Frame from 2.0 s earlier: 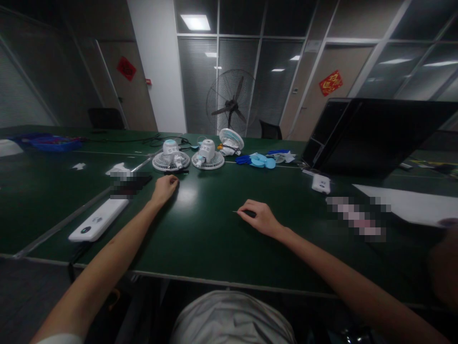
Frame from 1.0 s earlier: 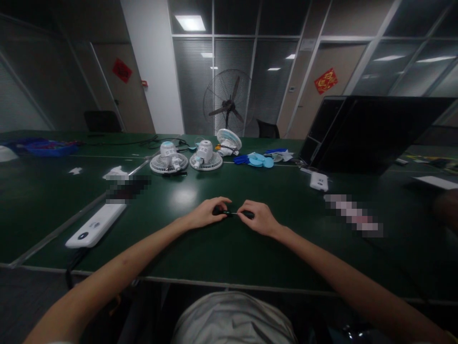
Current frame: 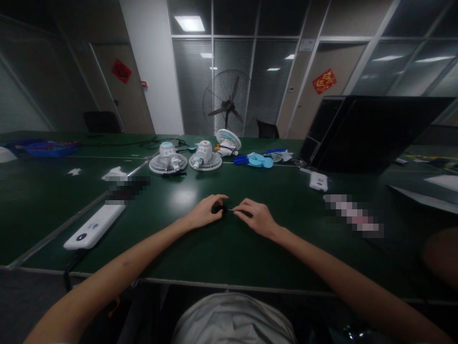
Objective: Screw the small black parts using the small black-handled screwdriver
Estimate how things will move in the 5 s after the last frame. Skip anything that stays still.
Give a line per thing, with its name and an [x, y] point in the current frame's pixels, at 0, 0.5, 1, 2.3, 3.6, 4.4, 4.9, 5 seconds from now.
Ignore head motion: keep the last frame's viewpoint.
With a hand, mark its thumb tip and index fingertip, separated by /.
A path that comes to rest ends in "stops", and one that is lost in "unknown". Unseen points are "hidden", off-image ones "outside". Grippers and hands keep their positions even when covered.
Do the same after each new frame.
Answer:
small black plastic part: [218, 207] [211, 198] [177, 186] [179, 186] [217, 211] [219, 211] [208, 200] [190, 188]
left hand: [223, 214]/[229, 201] [209, 203]/[217, 195] [180, 188]/[179, 179] [179, 184]/[178, 184] [226, 219]/[228, 215] [225, 219]/[229, 206] [208, 203]/[212, 200] [192, 192]/[193, 189]
right hand: [237, 214]/[234, 211] [239, 213]/[235, 211] [239, 213]/[236, 211] [239, 214]/[235, 212] [237, 218]/[233, 216] [242, 207]/[239, 206] stops

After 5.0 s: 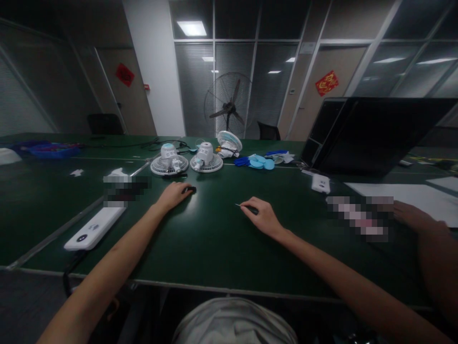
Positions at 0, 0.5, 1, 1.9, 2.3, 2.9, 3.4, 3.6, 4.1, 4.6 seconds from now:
small black-handled screwdriver: [250, 208] [250, 209] [249, 210] [249, 210] [249, 210] [248, 211] [244, 218] [245, 217] [243, 214] [252, 207]
small black plastic part: [191, 189] [174, 187] [174, 187] [175, 185] [174, 186] [187, 191] [219, 214] stops
left hand: [193, 193]/[194, 190] [170, 187]/[174, 180] [169, 186]/[172, 187] [174, 184]/[175, 182] [173, 184]/[173, 181] [188, 192]/[189, 189] [225, 220]/[228, 215] [227, 220]/[229, 216] [227, 221]/[231, 212] [228, 219]/[227, 216]
right hand: [244, 208]/[241, 208] [244, 209]/[241, 208] [244, 210]/[240, 209] [243, 210]/[240, 209] [243, 210]/[240, 209] [242, 212]/[239, 210] [239, 219]/[236, 218] [239, 219]/[235, 219] [238, 216]/[233, 214] [245, 206]/[242, 205]

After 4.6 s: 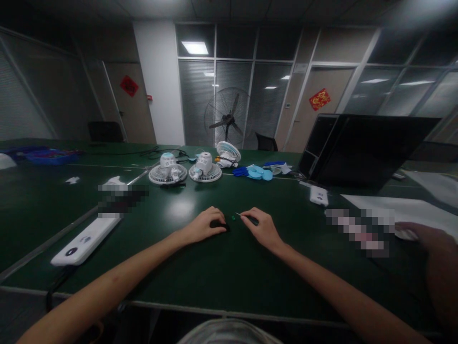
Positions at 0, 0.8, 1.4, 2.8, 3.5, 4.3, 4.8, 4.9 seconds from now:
small black-handled screwdriver: [250, 219] [250, 219] [250, 218] [247, 223] [244, 232] [240, 232] [237, 233] [237, 235]
small black plastic part: [219, 225] [166, 199] [165, 200] [187, 208] [218, 230] stops
left hand: [226, 231]/[225, 228] [166, 202]/[169, 197] [165, 199]/[165, 199] [190, 210]/[191, 208] [226, 237]/[228, 233] stops
right hand: [243, 217]/[241, 217] [244, 217]/[241, 217] [244, 218]/[241, 218] [241, 224]/[237, 222] [237, 234]/[233, 233] [233, 236]/[228, 231] [232, 235]/[224, 228] [232, 237]/[224, 230]

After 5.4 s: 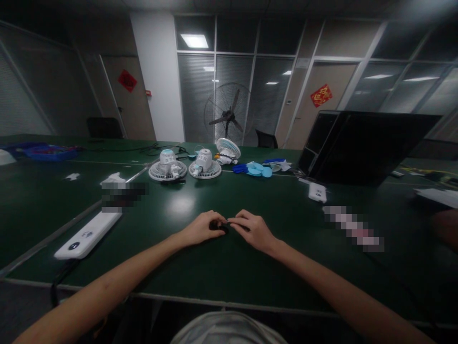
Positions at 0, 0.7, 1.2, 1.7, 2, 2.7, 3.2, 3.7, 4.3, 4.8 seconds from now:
small black-handled screwdriver: [239, 226] [235, 231] [245, 222] stops
small black plastic part: [217, 226] [218, 227] [209, 225] [178, 195] stops
left hand: [225, 234]/[226, 226] [228, 239]/[232, 224] [212, 232]/[222, 214] [183, 199]/[184, 192] [176, 192]/[177, 191] [172, 201]/[172, 199] [171, 197]/[169, 197] [173, 193]/[172, 190] [179, 193]/[178, 192] [179, 194]/[177, 193]
right hand: [234, 227]/[227, 220] [230, 233]/[224, 228] [238, 222]/[233, 216] [242, 219]/[237, 214] stops

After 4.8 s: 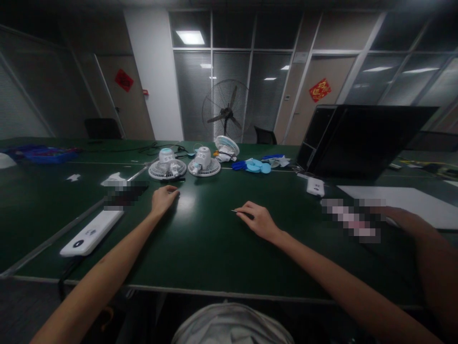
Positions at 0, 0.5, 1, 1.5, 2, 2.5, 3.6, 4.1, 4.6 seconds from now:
small black-handled screwdriver: [245, 214] [245, 216] [240, 224] [238, 220] [243, 215] [244, 215] [243, 216] [240, 222] [240, 224]
small black plastic part: [176, 194] [185, 197] [217, 220] [217, 220] [194, 201] [169, 193] [170, 192] [213, 216] [216, 219]
left hand: [178, 192]/[176, 191] [190, 198]/[189, 196] [223, 227]/[224, 222] [223, 229]/[225, 220] [195, 205]/[197, 203] [171, 197]/[167, 193] [172, 191]/[169, 191] [217, 221]/[219, 217] [221, 225]/[224, 222]
right hand: [240, 215]/[235, 212] [239, 217]/[234, 213] [235, 228]/[228, 223] [232, 222]/[227, 217] [238, 216]/[233, 213] [238, 217]/[233, 213] [237, 217]/[233, 214] [234, 225]/[228, 221] [235, 226]/[229, 223]

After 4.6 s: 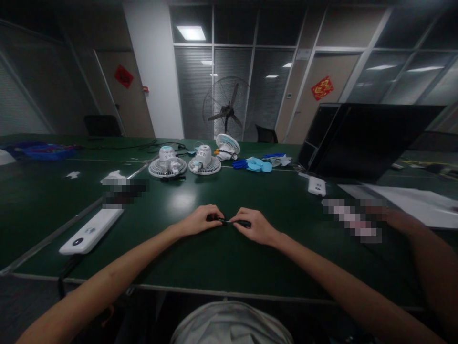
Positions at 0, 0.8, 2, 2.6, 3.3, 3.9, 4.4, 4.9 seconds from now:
small black-handled screwdriver: [241, 224] [238, 222] [242, 223] [240, 225] [250, 214] [246, 208] stops
small black plastic part: [217, 219] [218, 220] [217, 217] [214, 218] [201, 212] [170, 190] stops
left hand: [222, 225]/[224, 221] [222, 228]/[227, 217] [213, 221]/[217, 219] [212, 221]/[216, 220] [187, 220]/[204, 213] [161, 195]/[173, 188] [172, 182]/[179, 180] [173, 180]/[178, 177]
right hand: [236, 226]/[230, 223] [233, 225]/[226, 219] [239, 223]/[231, 219] [238, 225]/[231, 221] [244, 214]/[238, 211] [241, 209]/[237, 206] stops

